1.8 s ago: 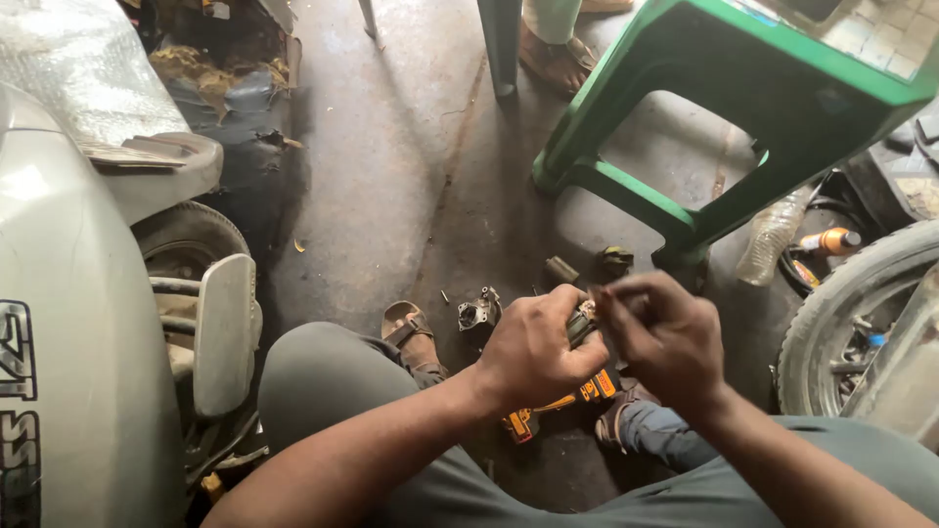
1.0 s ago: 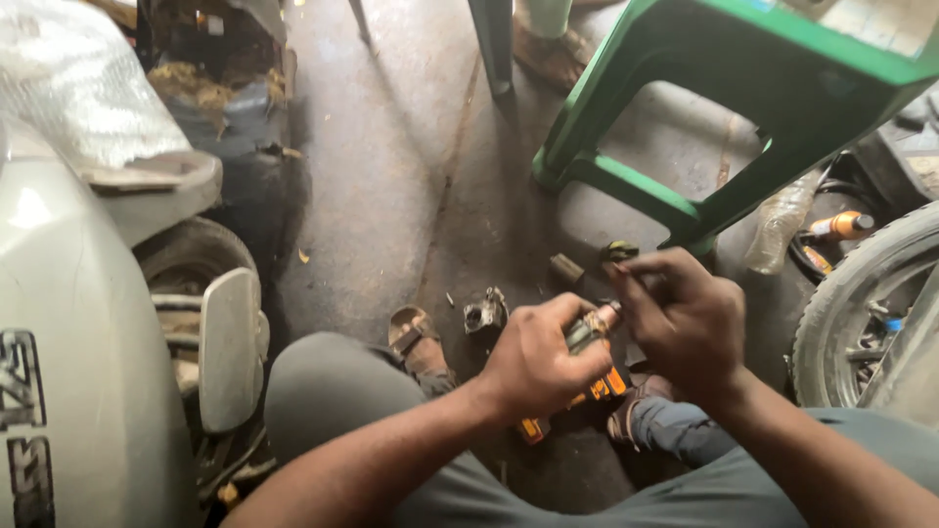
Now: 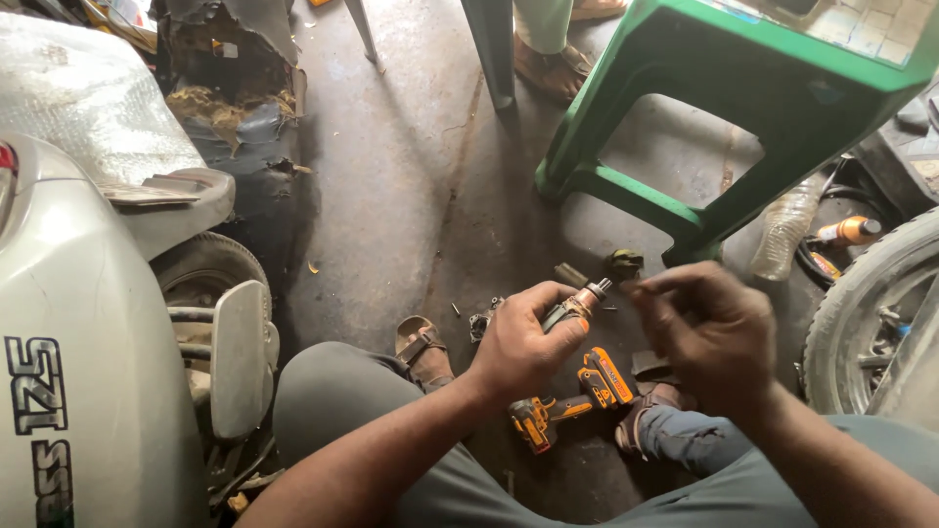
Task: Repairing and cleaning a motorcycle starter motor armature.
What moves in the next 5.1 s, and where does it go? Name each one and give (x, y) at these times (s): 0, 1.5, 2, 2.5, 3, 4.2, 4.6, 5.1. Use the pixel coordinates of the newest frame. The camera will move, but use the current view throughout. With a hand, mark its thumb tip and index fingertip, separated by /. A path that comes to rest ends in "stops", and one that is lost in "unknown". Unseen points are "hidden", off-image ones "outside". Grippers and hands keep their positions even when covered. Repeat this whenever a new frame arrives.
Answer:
starter motor armature: (572, 308) (535, 278) (543, 281) (559, 300) (567, 329) (562, 326) (569, 334) (554, 299)
small folded piece of sandpaper: (644, 286) (625, 274) (624, 283) (602, 296) (593, 298) (590, 305) (589, 295) (634, 271)
left hand: (584, 321)/(582, 307) (544, 291)/(552, 277) (554, 295)/(561, 285) (574, 320)/(568, 304) (592, 341)/(578, 330) (579, 344)/(576, 325) (586, 352)/(579, 340) (575, 322)/(575, 309)
right hand: (640, 299)/(645, 293) (640, 281)/(629, 274) (638, 289)/(621, 283) (606, 309)/(602, 299) (592, 306)/(591, 292) (590, 316)/(591, 300) (595, 302)/(593, 290) (636, 280)/(637, 275)

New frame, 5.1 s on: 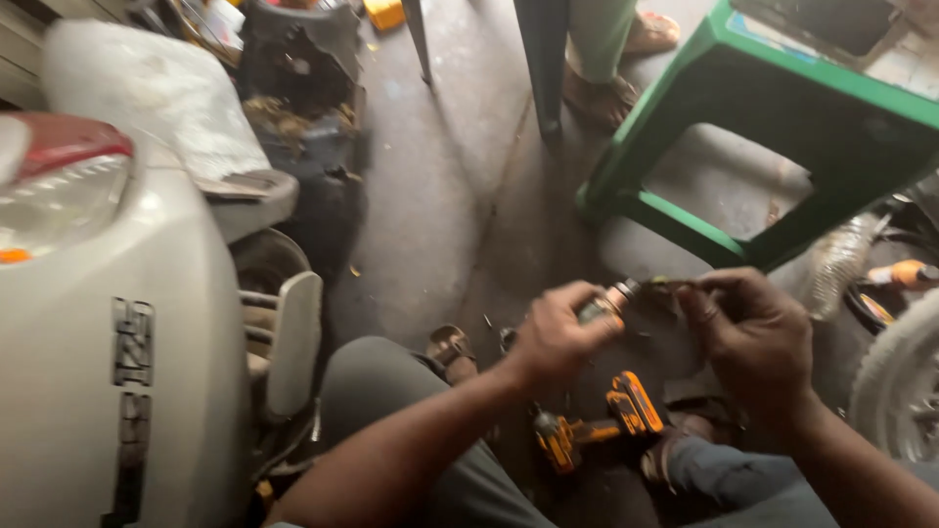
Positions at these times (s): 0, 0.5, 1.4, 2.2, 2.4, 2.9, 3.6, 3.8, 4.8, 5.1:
starter motor armature: (600, 305) (604, 304) (623, 331) (618, 335) (628, 332) (629, 328) (611, 321) (603, 321) (621, 324) (606, 305)
small folded piece of sandpaper: (681, 285) (645, 304) (652, 273) (645, 313) (650, 281) (657, 289) (651, 277) (633, 300) (655, 269) (698, 272)
left hand: (620, 328)/(621, 316) (619, 318)/(613, 303) (635, 346)/(628, 322) (636, 352)/(628, 316) (637, 354)/(636, 320) (641, 360)/(630, 320) (626, 332)/(622, 316) (623, 329)/(622, 318) (631, 335)/(625, 320) (616, 311)/(626, 313)
right hand: (682, 293)/(683, 289) (646, 315)/(647, 306) (651, 280)/(653, 275) (639, 315)/(643, 312) (647, 281)/(649, 279) (644, 288)/(654, 282) (640, 287)/(645, 281) (627, 308)/(635, 301) (653, 275)/(657, 270) (716, 276)/(706, 265)

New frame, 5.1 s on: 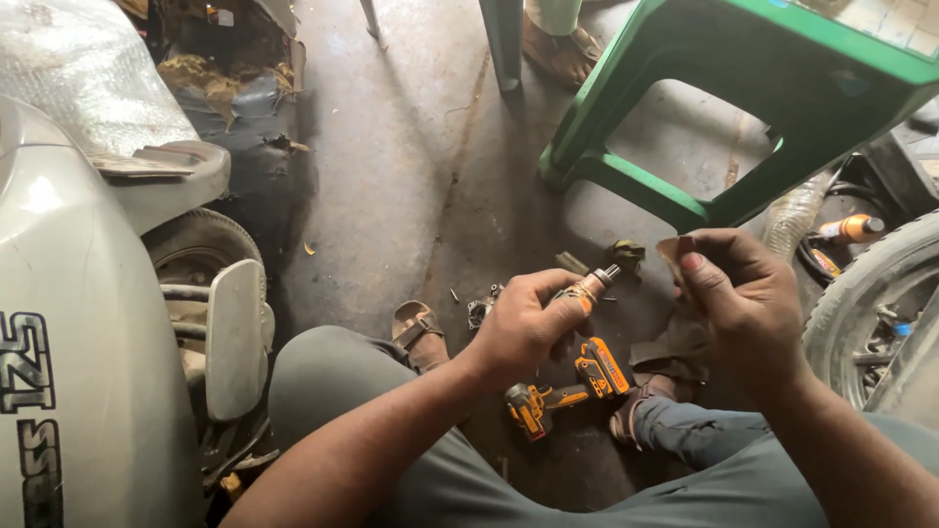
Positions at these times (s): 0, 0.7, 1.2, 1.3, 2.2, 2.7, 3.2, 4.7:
starter motor armature: (580, 293) (584, 287) (582, 315) (588, 315) (593, 319) (580, 298) stops
small folded piece of sandpaper: (672, 254) (606, 290) (610, 283) (611, 265) (613, 259) (642, 267) (612, 294) (597, 289)
left hand: (591, 300)/(601, 300) (582, 292)/(598, 301) (597, 322)/(597, 309) (602, 325)/(595, 317) (606, 327)/(591, 318) (590, 305)/(587, 304) (587, 300)/(599, 308) (583, 301)/(590, 298)
right hand: (691, 258)/(680, 247) (609, 303)/(605, 290) (603, 284)/(612, 275) (609, 271)/(616, 264) (611, 264)/(614, 255) (644, 273)/(653, 268) (609, 302)/(617, 298) (603, 300)/(605, 288)

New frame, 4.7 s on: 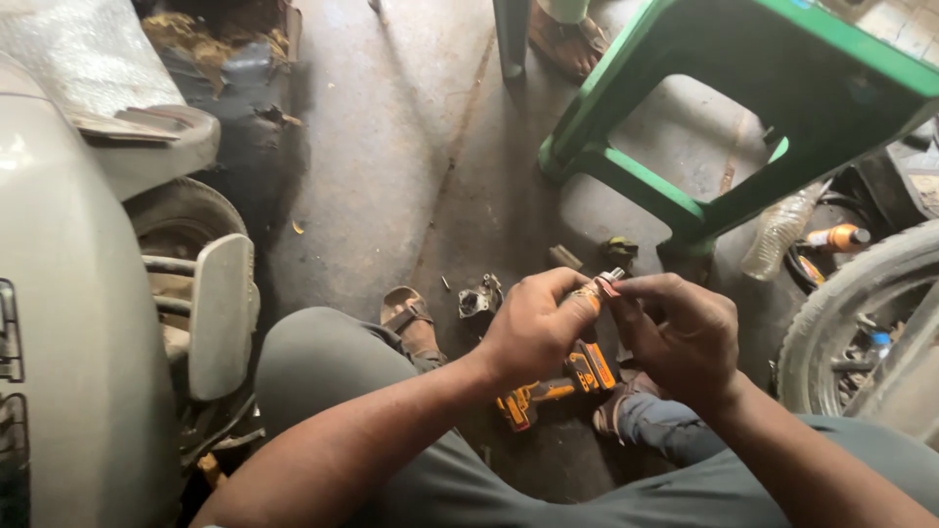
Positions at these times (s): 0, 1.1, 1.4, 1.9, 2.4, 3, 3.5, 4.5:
starter motor armature: (590, 293) (571, 314) (591, 339) (604, 353) (601, 351) stops
small folded piece of sandpaper: (610, 287) (639, 295) (654, 292) (689, 366) (686, 367) (683, 373) (673, 366) (654, 354)
left hand: (596, 298)/(601, 296) (558, 328)/(589, 298) (574, 355)/(611, 326) (593, 371)/(627, 341) (595, 368)/(626, 338) (590, 367)/(622, 335) (583, 363)/(611, 326) (579, 367)/(611, 332)
right hand: (615, 298)/(618, 286) (652, 309)/(657, 297) (656, 330)/(649, 294) (626, 383)/(635, 340) (630, 377)/(633, 334) (625, 371)/(625, 333) (616, 370)/(622, 333) (619, 367)/(634, 333)

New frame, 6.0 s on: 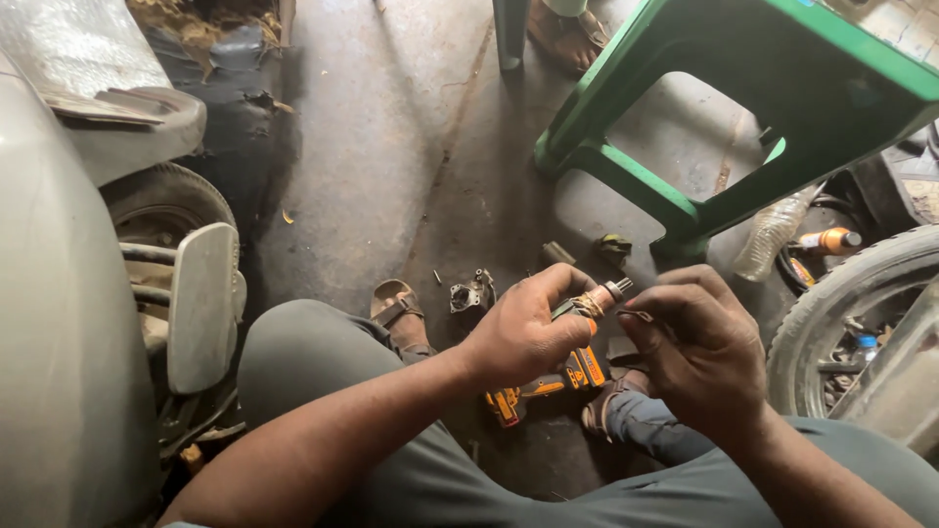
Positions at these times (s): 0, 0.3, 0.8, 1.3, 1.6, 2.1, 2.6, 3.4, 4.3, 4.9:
small folded piece of sandpaper: (638, 314) (622, 301) (619, 301) (615, 299) (633, 292) (628, 303) (668, 288) (619, 276) (611, 283) (609, 295)
left hand: (598, 321)/(597, 305) (594, 330)/(594, 309) (599, 322)/(585, 308) (593, 318)/(578, 306) (596, 313)/(578, 302) (600, 310)/(588, 308) (606, 294)/(600, 304) (601, 332)/(582, 316) (605, 325)/(581, 302) (594, 328)/(586, 309)
right hand: (627, 319)/(635, 307) (616, 312)/(619, 304) (614, 312)/(618, 300) (605, 305)/(608, 296) (626, 302)/(622, 302) (627, 316)/(623, 307) (666, 294)/(662, 286) (619, 288)/(619, 281) (606, 291)/(609, 280) (603, 307)/(610, 291)

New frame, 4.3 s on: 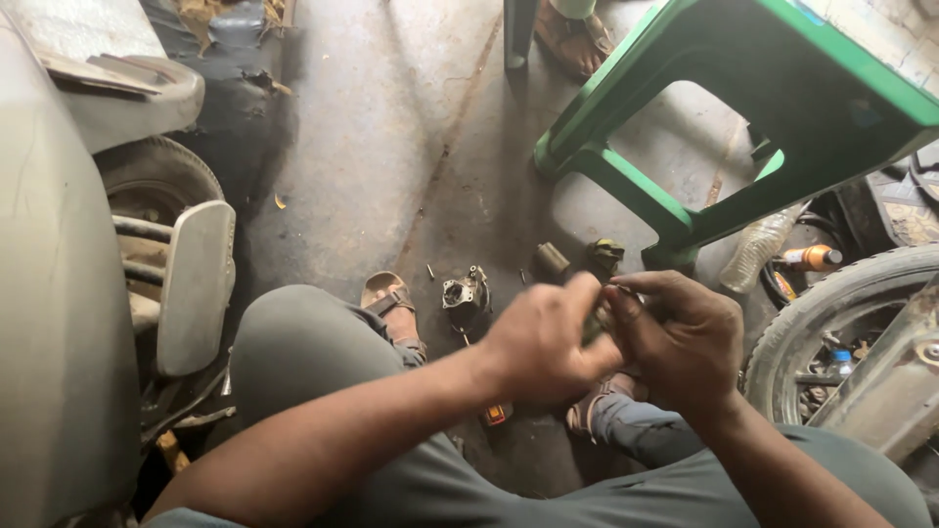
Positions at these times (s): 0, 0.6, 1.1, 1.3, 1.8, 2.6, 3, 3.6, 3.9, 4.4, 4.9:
starter motor armature: (597, 320) (588, 314) (586, 320) (588, 321) (560, 262) (590, 313) (579, 304) (582, 306) (580, 283) (575, 276) (566, 303)
small folded piece of sandpaper: (619, 287) (618, 299) (612, 290) (611, 287) (651, 292) (618, 274) (612, 298) (613, 303) (656, 273) (615, 284) (605, 275)
left hand: (614, 328)/(589, 304) (602, 330)/(592, 311) (606, 332)/(591, 313) (602, 327)/(589, 313) (570, 257)/(574, 271) (602, 323)/(603, 308) (594, 313)/(594, 310) (594, 309)/(590, 305) (597, 284)/(587, 285) (586, 293)/(588, 281) (584, 320)/(588, 313)
right hand: (614, 295)/(617, 284) (610, 310)/(619, 294) (609, 296)/(617, 281) (608, 289)/(610, 278) (650, 308)/(643, 297) (612, 280)/(616, 277) (606, 306)/(610, 299) (609, 309)/(614, 297) (655, 281)/(656, 271) (622, 294)/(621, 281) (594, 280)/(597, 280)

